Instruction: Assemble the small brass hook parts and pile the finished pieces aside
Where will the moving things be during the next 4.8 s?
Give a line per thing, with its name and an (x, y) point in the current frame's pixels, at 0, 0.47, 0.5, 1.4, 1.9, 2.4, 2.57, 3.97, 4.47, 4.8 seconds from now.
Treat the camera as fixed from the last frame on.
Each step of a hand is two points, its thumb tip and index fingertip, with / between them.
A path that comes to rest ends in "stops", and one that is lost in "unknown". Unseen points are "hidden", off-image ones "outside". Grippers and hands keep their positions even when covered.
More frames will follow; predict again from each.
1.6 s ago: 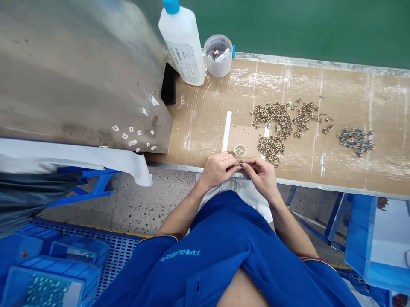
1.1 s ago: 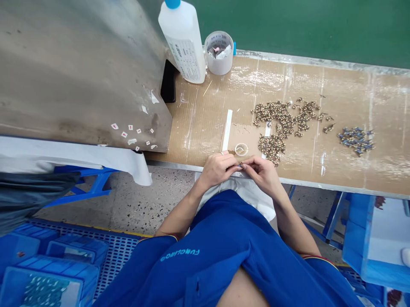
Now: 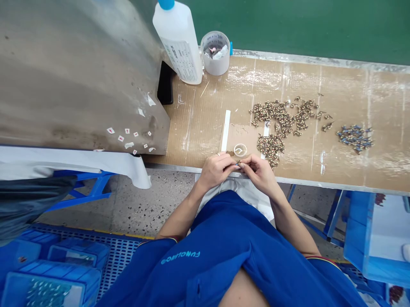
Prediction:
small brass hook part: (238, 164) (239, 164) (239, 164) (237, 164) (238, 161) (238, 165) (237, 166) (364, 153) (360, 153) (361, 155)
right hand: (238, 164)/(240, 167) (239, 165)/(239, 168) (239, 165)/(239, 168) (237, 165)/(240, 169) (239, 162)/(241, 165) (239, 165)/(240, 170) (239, 166)/(241, 171) (381, 146)/(371, 148) (371, 145)/(367, 150) (374, 148)/(372, 152)

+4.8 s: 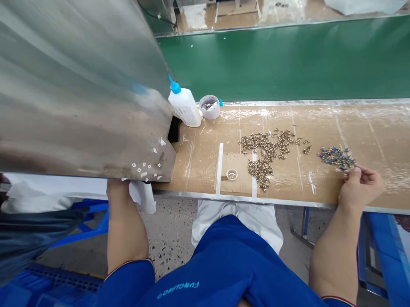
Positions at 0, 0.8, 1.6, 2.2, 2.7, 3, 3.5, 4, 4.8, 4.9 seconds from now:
tiny paper decal: hidden (192, 199) (214, 179) (226, 178) (228, 177) (230, 184) (231, 190) stops
right hand: (353, 166)/(355, 170) (351, 162)/(355, 170) (351, 169)/(351, 168) (351, 173)/(352, 169) (349, 167)/(352, 171) (284, 182)/(284, 181) (238, 173)/(238, 174) (232, 175)/(231, 177) (235, 174)/(235, 178) (236, 174)/(236, 178)

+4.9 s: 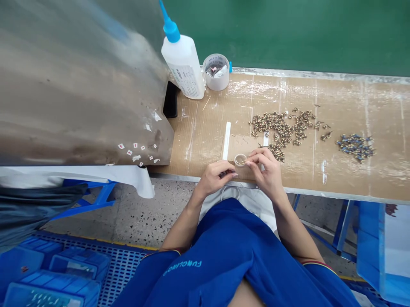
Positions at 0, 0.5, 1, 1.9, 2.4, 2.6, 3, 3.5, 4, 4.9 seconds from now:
thin wooden toothpick: (243, 162) (249, 161) (247, 163) (238, 167) (237, 168) (237, 168) (237, 167) (247, 162) (242, 159) (236, 167)
right hand: (247, 160)/(246, 165) (256, 159)/(253, 162) (252, 163)/(248, 166) (242, 168)/(239, 172) (240, 167)/(238, 173) (240, 168)/(238, 173) (241, 167)/(239, 172) (252, 160)/(249, 165) (245, 156)/(244, 161) (239, 167)/(238, 172)

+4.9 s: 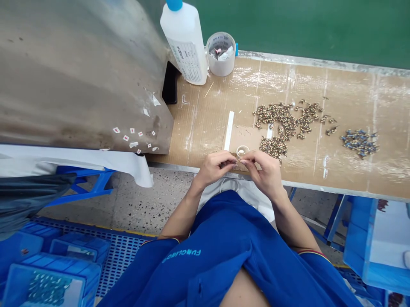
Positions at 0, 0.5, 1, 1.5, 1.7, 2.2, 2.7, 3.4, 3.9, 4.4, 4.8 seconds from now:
small brass hook part: (270, 126) (270, 126) (270, 126) (268, 127) (269, 119) (259, 102) (253, 106) (251, 114) (252, 103) (256, 103) (252, 105)
thin wooden toothpick: (238, 159) (251, 153) hidden hidden hidden hidden hidden hidden hidden hidden hidden
tiny paper decal: (236, 163) (236, 164) (236, 164) (236, 162) (232, 150) (248, 107) (250, 111) (249, 117) hidden hidden hidden
left hand: (237, 164)/(237, 165) (237, 164)/(237, 165) (237, 163)/(237, 164) (236, 163)/(236, 163) (232, 150)/(233, 150) (250, 107)/(250, 110) (251, 110)/(250, 114) (250, 115)/(246, 122) (252, 106)/(249, 110) (256, 104)/(251, 111) unknown
right hand: (242, 159)/(240, 164) (256, 151)/(253, 156) (270, 135)/(265, 137) (270, 128)/(268, 132) (269, 120)/(269, 123) (258, 102)/(261, 103) (253, 107)/(252, 108) (253, 116)/(255, 117) (251, 105)/(250, 107) stops

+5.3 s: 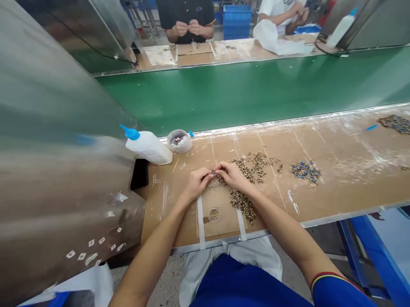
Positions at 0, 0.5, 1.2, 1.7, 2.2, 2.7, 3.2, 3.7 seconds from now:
left hand: (212, 174)/(211, 181) (214, 174)/(213, 181) (162, 172)/(161, 175) (164, 171)/(158, 167) (207, 176)/(209, 175) (210, 177)/(209, 185) (209, 178)/(205, 187) (210, 179)/(209, 186)

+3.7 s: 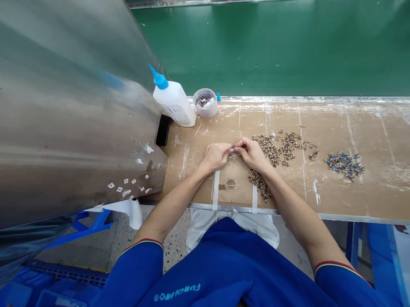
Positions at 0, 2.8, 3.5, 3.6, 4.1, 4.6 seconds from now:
small brass hook part: (233, 147) (359, 171) (355, 171) (360, 171) hidden hidden
left hand: (230, 150)/(227, 157) (76, 236)/(88, 245) (239, 152)/(240, 148) (238, 152)/(239, 151) stops
right hand: (233, 149)/(235, 150) (354, 175)/(361, 174) (355, 178)/(361, 174) (364, 178)/(367, 175) (242, 189)/(239, 184) (233, 187)/(229, 189)

